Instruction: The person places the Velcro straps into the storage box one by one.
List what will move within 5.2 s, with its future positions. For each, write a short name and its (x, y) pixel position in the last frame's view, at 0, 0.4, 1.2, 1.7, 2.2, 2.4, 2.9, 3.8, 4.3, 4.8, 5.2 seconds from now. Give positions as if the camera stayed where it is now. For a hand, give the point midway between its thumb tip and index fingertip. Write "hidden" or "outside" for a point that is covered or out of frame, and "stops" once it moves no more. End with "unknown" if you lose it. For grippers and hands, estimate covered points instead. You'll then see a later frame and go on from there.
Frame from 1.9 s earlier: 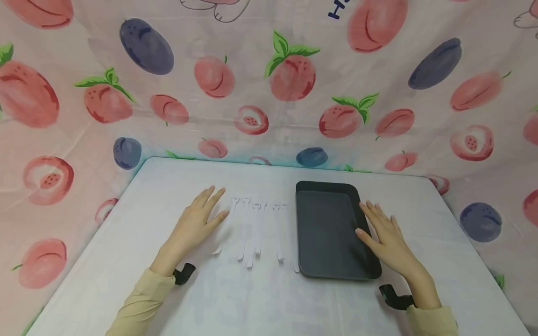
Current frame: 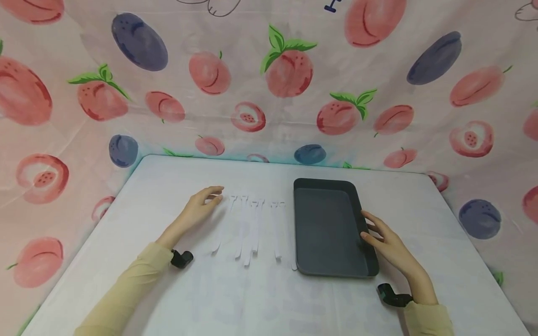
left hand: (224, 192) (225, 192) (229, 190) (232, 191) (233, 193) (235, 193) (234, 193) (231, 192) stops

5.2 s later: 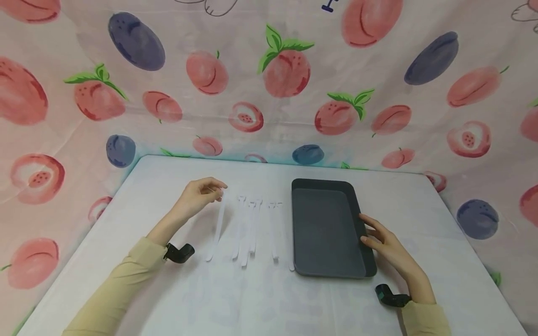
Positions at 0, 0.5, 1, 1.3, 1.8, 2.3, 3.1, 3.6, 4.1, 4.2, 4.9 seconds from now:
white Velcro strap: (219, 225) (219, 224) (224, 224) (232, 225) (255, 226) (280, 229) (311, 229) (327, 225) (335, 220) (335, 220) (342, 222)
left hand: (227, 190) (227, 189) (234, 185) (245, 184) (268, 184) (292, 186) (326, 189) (339, 184) (344, 180) (345, 180) (345, 185)

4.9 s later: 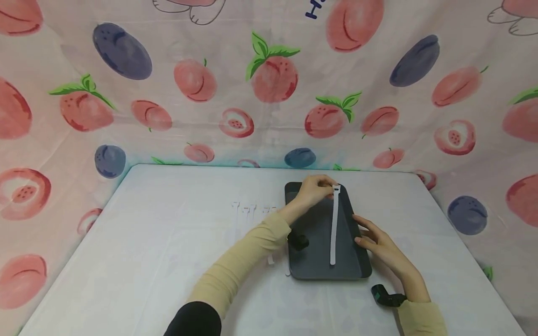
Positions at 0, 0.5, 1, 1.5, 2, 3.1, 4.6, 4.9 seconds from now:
white Velcro strap: (335, 224) (340, 225) (342, 228) (344, 231) stops
left hand: (337, 187) (338, 191) (337, 196) (339, 199) (337, 201) (335, 196) (319, 208) (309, 205)

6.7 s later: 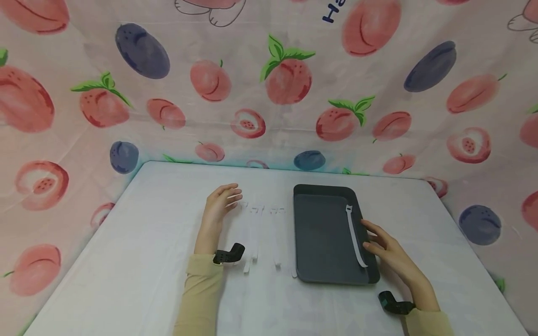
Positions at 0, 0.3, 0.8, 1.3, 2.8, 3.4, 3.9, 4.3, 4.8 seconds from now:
left hand: (238, 187) (236, 191) (238, 193) (242, 194) (243, 200) (241, 199) (236, 195) (234, 193) (231, 190)

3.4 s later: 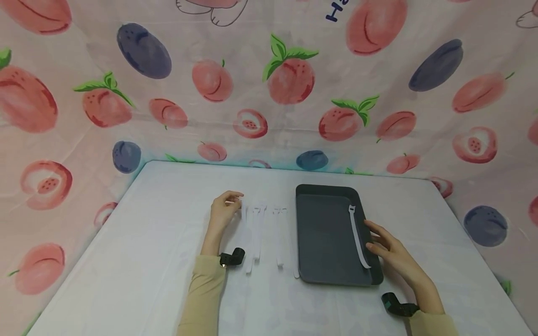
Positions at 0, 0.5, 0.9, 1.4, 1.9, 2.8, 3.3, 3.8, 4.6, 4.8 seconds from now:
white Velcro strap: (243, 231) (241, 230) (239, 229) (238, 227) (233, 222) (240, 221) (256, 227) (273, 235) (308, 248) (315, 247)
left hand: (243, 199) (238, 195) (236, 193) (233, 190) (229, 186) (237, 181) (256, 183) (275, 189) (318, 200) (324, 198)

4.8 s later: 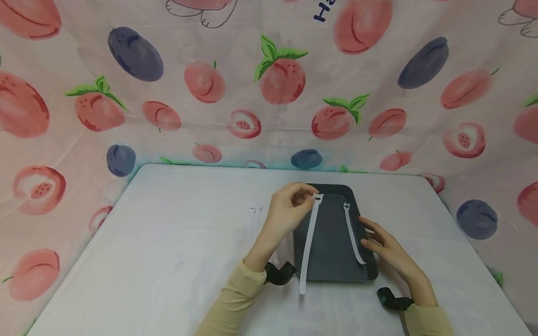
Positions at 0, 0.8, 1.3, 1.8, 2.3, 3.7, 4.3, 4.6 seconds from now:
white Velcro strap: (308, 244) (332, 233) (337, 227) (337, 226) (339, 233) (346, 242) stops
left hand: (316, 196) (336, 186) (337, 183) (334, 187) (335, 197) (338, 208) stops

